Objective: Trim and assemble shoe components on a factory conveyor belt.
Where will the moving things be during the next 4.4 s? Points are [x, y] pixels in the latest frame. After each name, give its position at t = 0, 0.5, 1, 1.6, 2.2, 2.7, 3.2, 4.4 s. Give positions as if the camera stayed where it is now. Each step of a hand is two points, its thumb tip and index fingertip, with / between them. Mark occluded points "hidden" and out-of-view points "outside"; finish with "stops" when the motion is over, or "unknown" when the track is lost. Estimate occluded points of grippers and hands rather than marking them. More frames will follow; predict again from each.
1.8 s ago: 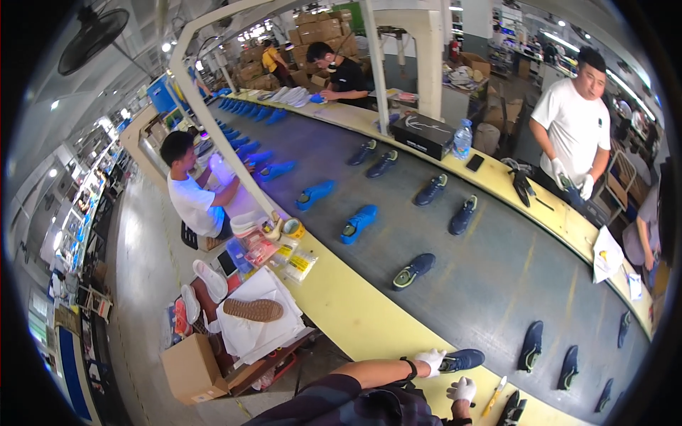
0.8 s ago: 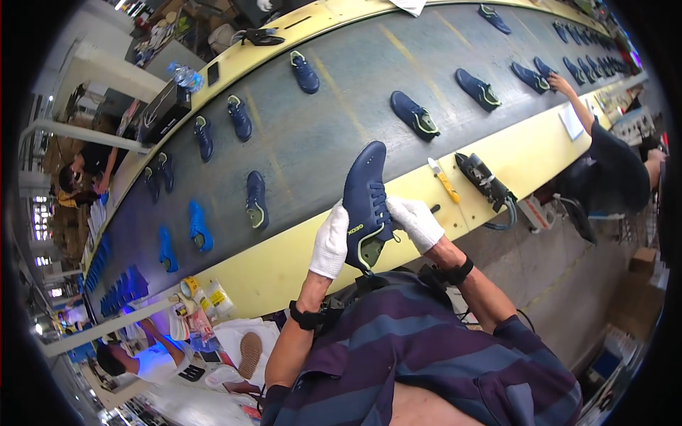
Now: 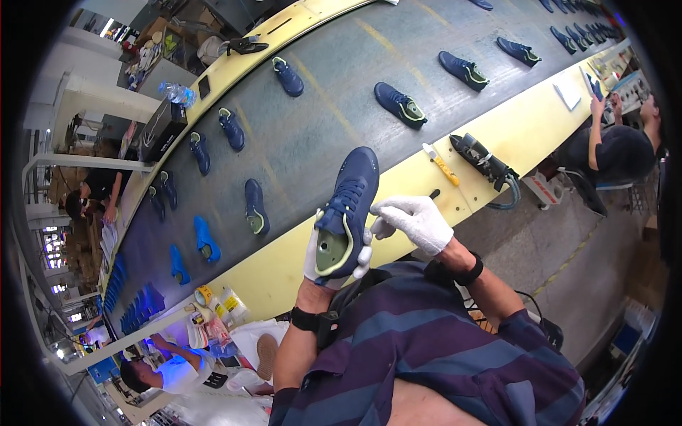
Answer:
navy sneaker with lime lining: [346, 213] [350, 220] [362, 217] [373, 215] [278, 175] [264, 192] stops
navy sneaker with lime lining: [400, 104] [400, 104] [400, 104] [400, 104] [400, 104] [351, 111] [327, 202] [316, 243]
black corded electric trimmer: [483, 161] [483, 161] [475, 162] [411, 197] [484, 156] stops
left hand: [315, 216]/[358, 223] [342, 214]/[361, 211] [349, 211]/[371, 207] [361, 206]/[381, 208] [285, 182]/[305, 172] [294, 224]/[316, 218] [383, 216]/[362, 200] [367, 218]/[365, 220]
right hand: [383, 210]/[373, 212] [408, 194]/[403, 190] [457, 164]/[465, 155] [403, 201]/[416, 195] [478, 139]/[484, 130] [393, 121]/[399, 104] [374, 206]/[380, 203] [364, 217]/[367, 208]

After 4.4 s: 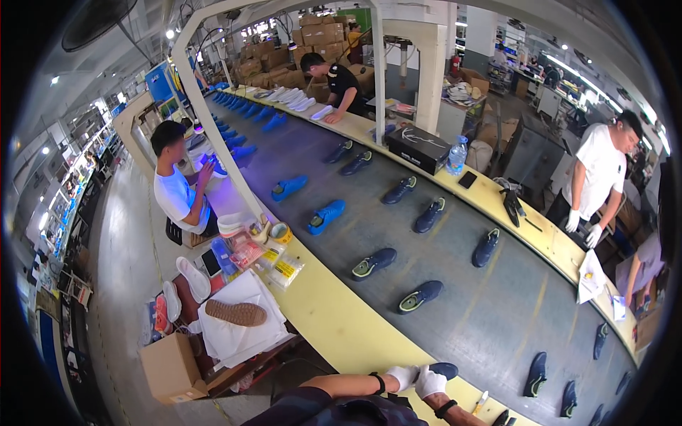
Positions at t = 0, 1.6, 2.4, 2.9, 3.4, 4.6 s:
navy sneaker with lime lining: [435, 373] [442, 363] [466, 374] [446, 372] [423, 380] [435, 389]
black corded electric trimmer: [503, 419] [503, 419] [503, 419] [503, 419] [503, 419] [469, 413]
left hand: [417, 377]/[412, 375] [441, 354]/[446, 364] [458, 356]/[461, 392] [445, 358]/[452, 376] [422, 366]/[430, 383] [441, 375]/[446, 386]
right hand: [419, 375]/[425, 374] [459, 386]/[464, 377] [438, 404]/[439, 400] [435, 405]/[436, 401] [484, 421]/[487, 422] [453, 410]/[460, 409]

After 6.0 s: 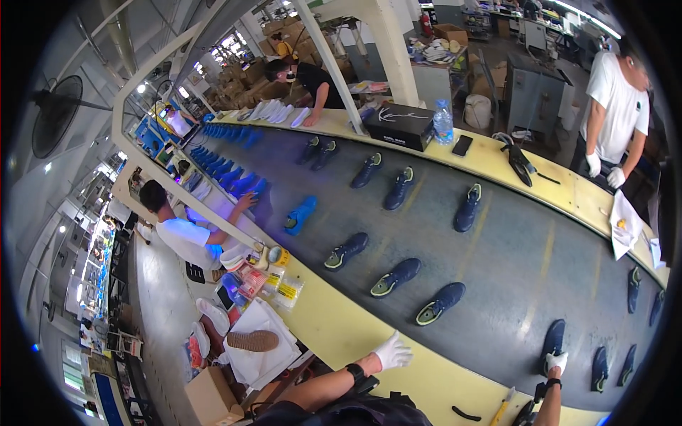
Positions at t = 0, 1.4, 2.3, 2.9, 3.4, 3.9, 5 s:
navy sneaker with lime lining: [552, 346] [452, 383] [448, 382] [444, 383] [449, 379] [444, 385] [466, 388]
left hand: [397, 331]/[411, 341] [433, 384]/[439, 370] [429, 386]/[426, 377] [427, 386]/[425, 377] [427, 384]/[426, 374] [426, 384]/[425, 381] [441, 399]/[434, 382]
right hand: [550, 357]/[561, 352] [431, 382]/[443, 375] [435, 381]/[442, 376] [432, 387]/[439, 382] [431, 383]/[438, 377] [429, 387]/[436, 384] [449, 398]/[451, 402]

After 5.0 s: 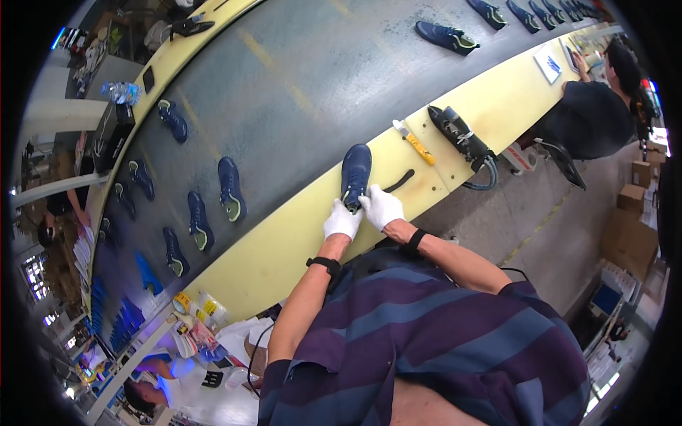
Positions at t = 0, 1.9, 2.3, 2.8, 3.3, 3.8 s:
navy sneaker with lime lining: [355, 178] [343, 188] [350, 195] [358, 193] [344, 215] [275, 155]
black corded electric trimmer: [459, 136] [459, 136] [452, 134] [404, 187] [447, 151] [447, 141]
left hand: [360, 207]/[339, 206] [323, 177]/[354, 184] [330, 188]/[359, 188] [338, 180]/[367, 182] [322, 207]/[348, 211] [262, 172]/[290, 159]
right hand: [359, 200]/[368, 198] [400, 166]/[393, 158] [442, 124]/[449, 116] [397, 200]/[408, 185] [426, 140]/[435, 133] [441, 125]/[449, 124]

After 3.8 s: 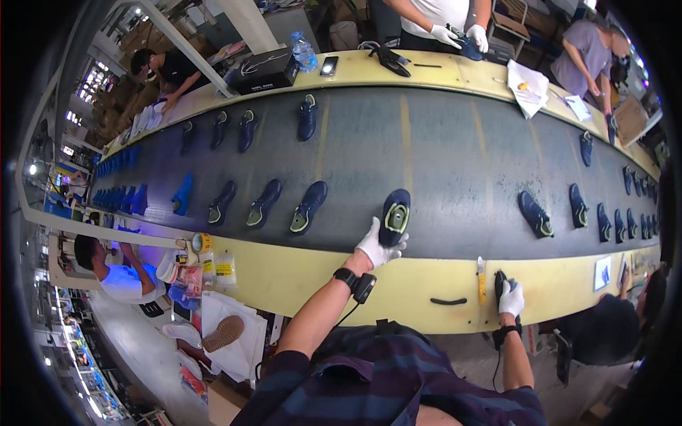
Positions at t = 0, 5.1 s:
navy sneaker with lime lining: [395, 217] [354, 196]
left hand: [377, 220]/[402, 229] [393, 294]/[387, 288]

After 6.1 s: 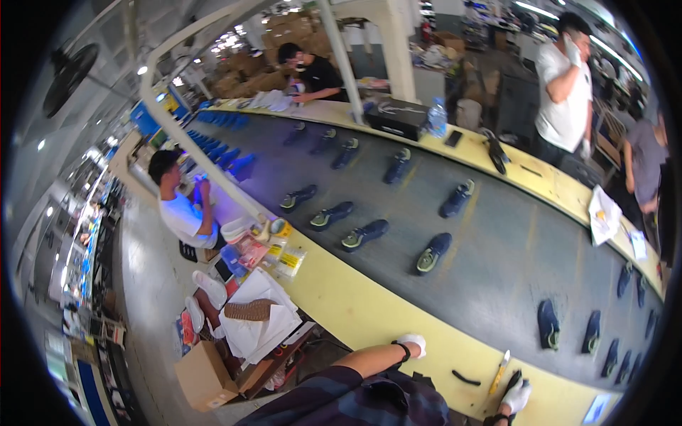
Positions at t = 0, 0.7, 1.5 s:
left hand: [421, 352]/[417, 346] [420, 353]/[411, 341] [414, 350]/[403, 334]

